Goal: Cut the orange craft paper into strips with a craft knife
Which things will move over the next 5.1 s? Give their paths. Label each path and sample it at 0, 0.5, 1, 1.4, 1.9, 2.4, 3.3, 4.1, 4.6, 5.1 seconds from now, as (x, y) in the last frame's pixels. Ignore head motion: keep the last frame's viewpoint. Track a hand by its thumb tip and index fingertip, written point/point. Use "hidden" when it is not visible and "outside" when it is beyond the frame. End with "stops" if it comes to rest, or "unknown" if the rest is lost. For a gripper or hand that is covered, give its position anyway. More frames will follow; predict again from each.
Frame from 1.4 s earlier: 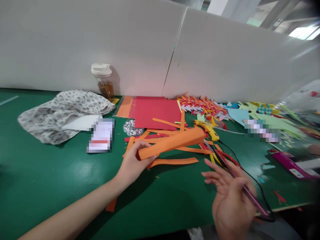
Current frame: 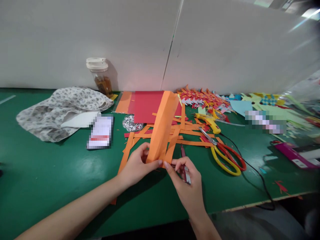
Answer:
folded orange paper sheet: (162, 128) (160, 124) (158, 122) (165, 134) (160, 120) (172, 149) (173, 158) (173, 159) (175, 162) (175, 163)
pink craft knife: (185, 165) (190, 167) (194, 167) (225, 166) (211, 156) (207, 165) (192, 168) (191, 168) (189, 170) (184, 178)
orange paper strip: (171, 146) (172, 145) (175, 144) (177, 162) (202, 139) stops
left hand: (165, 162)/(155, 154) (166, 161)/(159, 150) (164, 159)/(155, 148) (166, 167)/(158, 154) (153, 145)/(149, 140) (155, 156)/(156, 144) (158, 158)/(159, 154) (158, 160)/(159, 156) (159, 163)/(160, 158) (160, 168)/(159, 161)
right hand: (167, 163)/(177, 173) (170, 162)/(182, 173) (173, 161)/(186, 172) (196, 158)/(211, 169) (192, 159)/(198, 162) (186, 169)/(194, 176) (178, 172)/(183, 181) (180, 171)/(176, 172) (181, 174)/(174, 174) (178, 183)/(172, 189)

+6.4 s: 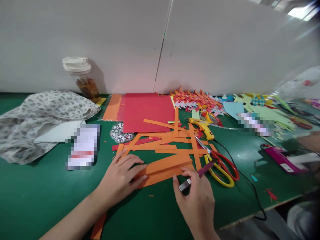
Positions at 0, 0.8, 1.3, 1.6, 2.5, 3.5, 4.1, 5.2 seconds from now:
pink craft knife: (198, 175) (201, 210) (218, 210) (206, 177) (176, 171) (208, 161) (216, 170) (206, 162)
left hand: (145, 173)/(147, 168) (146, 179)/(151, 178) (145, 179)/(150, 173) stops
right hand: (177, 176)/(183, 177) (198, 231)/(184, 198) (219, 206)/(198, 193) (195, 170)/(194, 178) (167, 171)/(171, 174) (201, 159)/(207, 162) (202, 166)/(207, 170) (198, 161)/(204, 164)

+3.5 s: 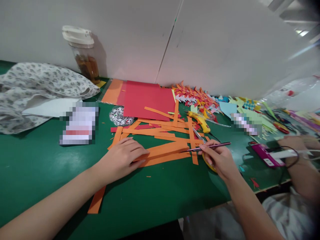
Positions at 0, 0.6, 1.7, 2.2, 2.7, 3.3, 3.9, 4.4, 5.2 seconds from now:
pink craft knife: (206, 147) (215, 152) (204, 148) (225, 149) (183, 153) (211, 146) (231, 146) (209, 145) (188, 153)
right hand: (200, 145)/(205, 149) (203, 148)/(207, 153) (198, 146)/(201, 150) (214, 145)/(219, 150) (174, 151)/(180, 156) (201, 145)/(205, 148) (216, 143)/(222, 147) (203, 143)/(206, 146) (179, 152)/(184, 156)

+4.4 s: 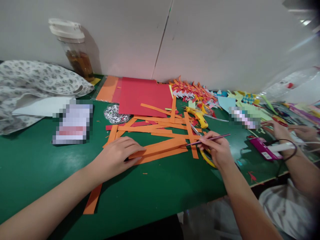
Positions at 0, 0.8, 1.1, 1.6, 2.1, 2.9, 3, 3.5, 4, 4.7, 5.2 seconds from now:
pink craft knife: (206, 140) (184, 149) (190, 146) (206, 146) (181, 146) (214, 144) (204, 146) (180, 148) (213, 146) (200, 147) (201, 145)
left hand: (141, 156)/(144, 152) (140, 156)/(144, 151) (141, 156)/(144, 152) (140, 156)/(144, 151) (141, 155)/(144, 152) (140, 156)/(144, 152) (140, 156)/(144, 152) (141, 155)/(144, 152) (140, 156)/(143, 152) (140, 156)/(152, 153) (140, 156)/(151, 153)
right hand: (200, 139)/(203, 141) (175, 148)/(180, 152) (181, 145)/(186, 149) (192, 144)/(196, 149) (172, 146)/(178, 149) (199, 141)/(202, 146) (190, 144)/(194, 149) (171, 148)/(175, 152) (199, 144)/(202, 147) (192, 144)/(194, 148) (192, 143)/(195, 146)

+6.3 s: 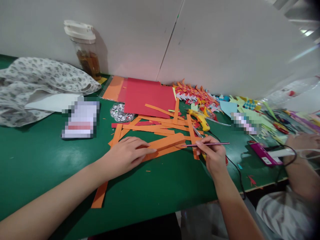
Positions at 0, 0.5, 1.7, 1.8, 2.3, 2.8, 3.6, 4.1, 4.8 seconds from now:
pink craft knife: (205, 145) (210, 148) (176, 148) (170, 148) (191, 144) (170, 146) (172, 146) (182, 144) (190, 146)
left hand: (145, 154)/(155, 151) (144, 154)/(155, 152) (136, 154)/(144, 146) stops
right hand: (196, 142)/(200, 146) (200, 145)/(204, 150) (166, 146)/(170, 151) (161, 146)/(165, 151) (182, 143)/(185, 147) (160, 145)/(164, 149) (162, 146)/(167, 150) (174, 143)/(179, 147) (181, 144)/(184, 149)

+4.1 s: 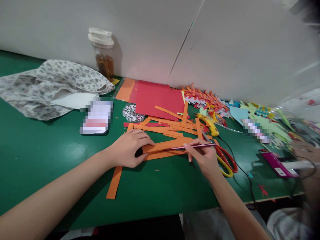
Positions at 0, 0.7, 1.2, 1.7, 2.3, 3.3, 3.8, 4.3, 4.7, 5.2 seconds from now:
pink craft knife: (193, 147) (200, 149) (186, 149) (182, 148) (182, 148) (180, 146) (184, 145) (187, 144) stops
right hand: (184, 145)/(188, 150) (191, 147)/(194, 153) (176, 147)/(179, 152) (172, 147)/(175, 152) (172, 147)/(176, 152) (163, 149)/(169, 152) (167, 147)/(173, 151) (169, 146)/(175, 150) stops

